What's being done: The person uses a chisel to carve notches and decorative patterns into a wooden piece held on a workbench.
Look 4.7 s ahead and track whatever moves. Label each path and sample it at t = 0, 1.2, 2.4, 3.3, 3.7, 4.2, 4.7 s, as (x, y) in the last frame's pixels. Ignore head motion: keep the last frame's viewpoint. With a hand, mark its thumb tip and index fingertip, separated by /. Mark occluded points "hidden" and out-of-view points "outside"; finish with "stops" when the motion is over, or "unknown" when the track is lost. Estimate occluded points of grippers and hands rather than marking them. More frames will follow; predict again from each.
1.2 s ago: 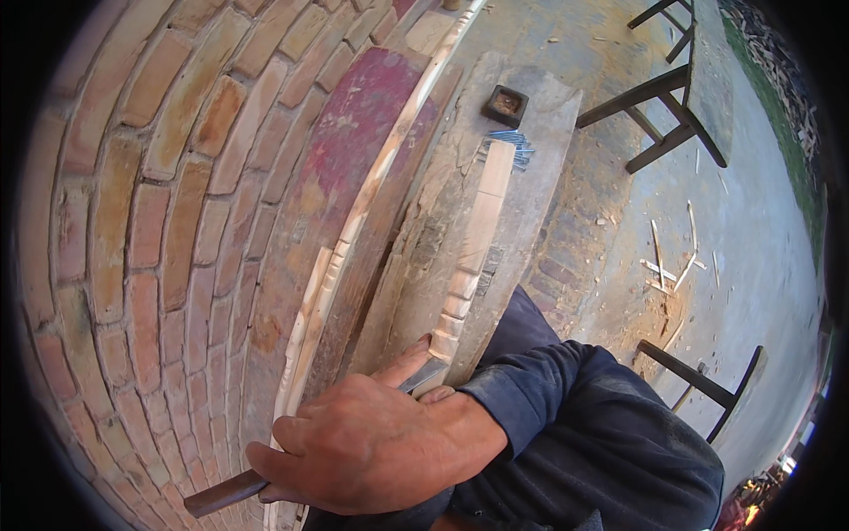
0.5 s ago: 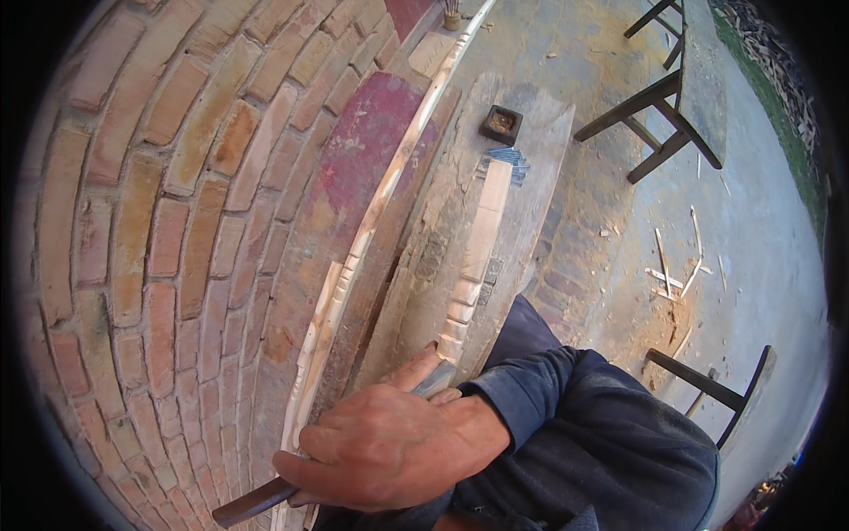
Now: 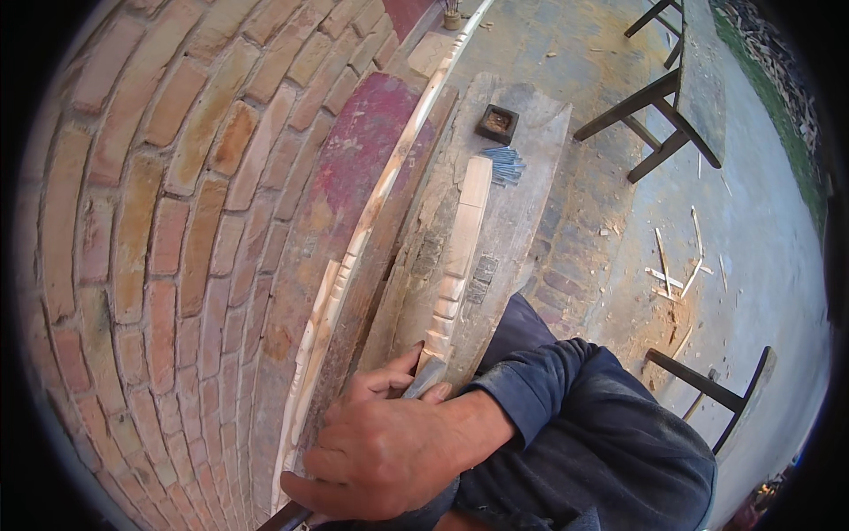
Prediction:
chisel with dark wooden handle: (352, 453) (338, 444) (376, 449) (375, 445) (373, 438) (374, 441) (378, 449)
short notched pale wooden piece: (443, 319) (440, 316) (440, 320) (432, 318) stops
left hand: (445, 391)/(406, 370) (434, 391)/(414, 361) (417, 376)/(399, 366) (419, 379)/(411, 379) (426, 327)/(417, 324) (423, 346)/(412, 331) (435, 303)/(422, 278)
right hand: (339, 494)/(310, 466) (321, 506)/(318, 470) outside/(355, 499) outside/(359, 494) outside/(375, 490) (343, 509)/(345, 477) (361, 526)/(360, 484)

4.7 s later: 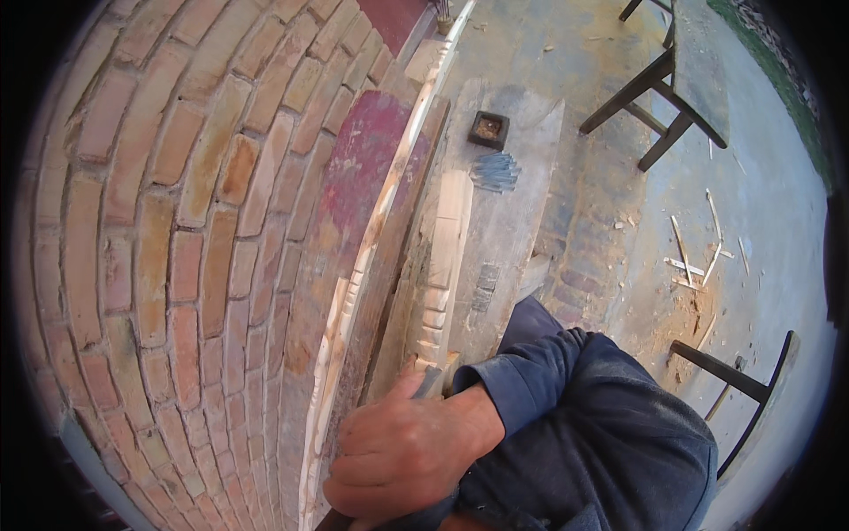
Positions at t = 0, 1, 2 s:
chisel with dark wooden handle: (379, 454) (480, 354) (626, 157)
left hand: (442, 312)/(428, 288) (440, 387)/(410, 351) (454, 459)/(415, 379)
right hand: (362, 525)/(361, 486) (475, 370)/(494, 341) (595, 131)/(582, 121)

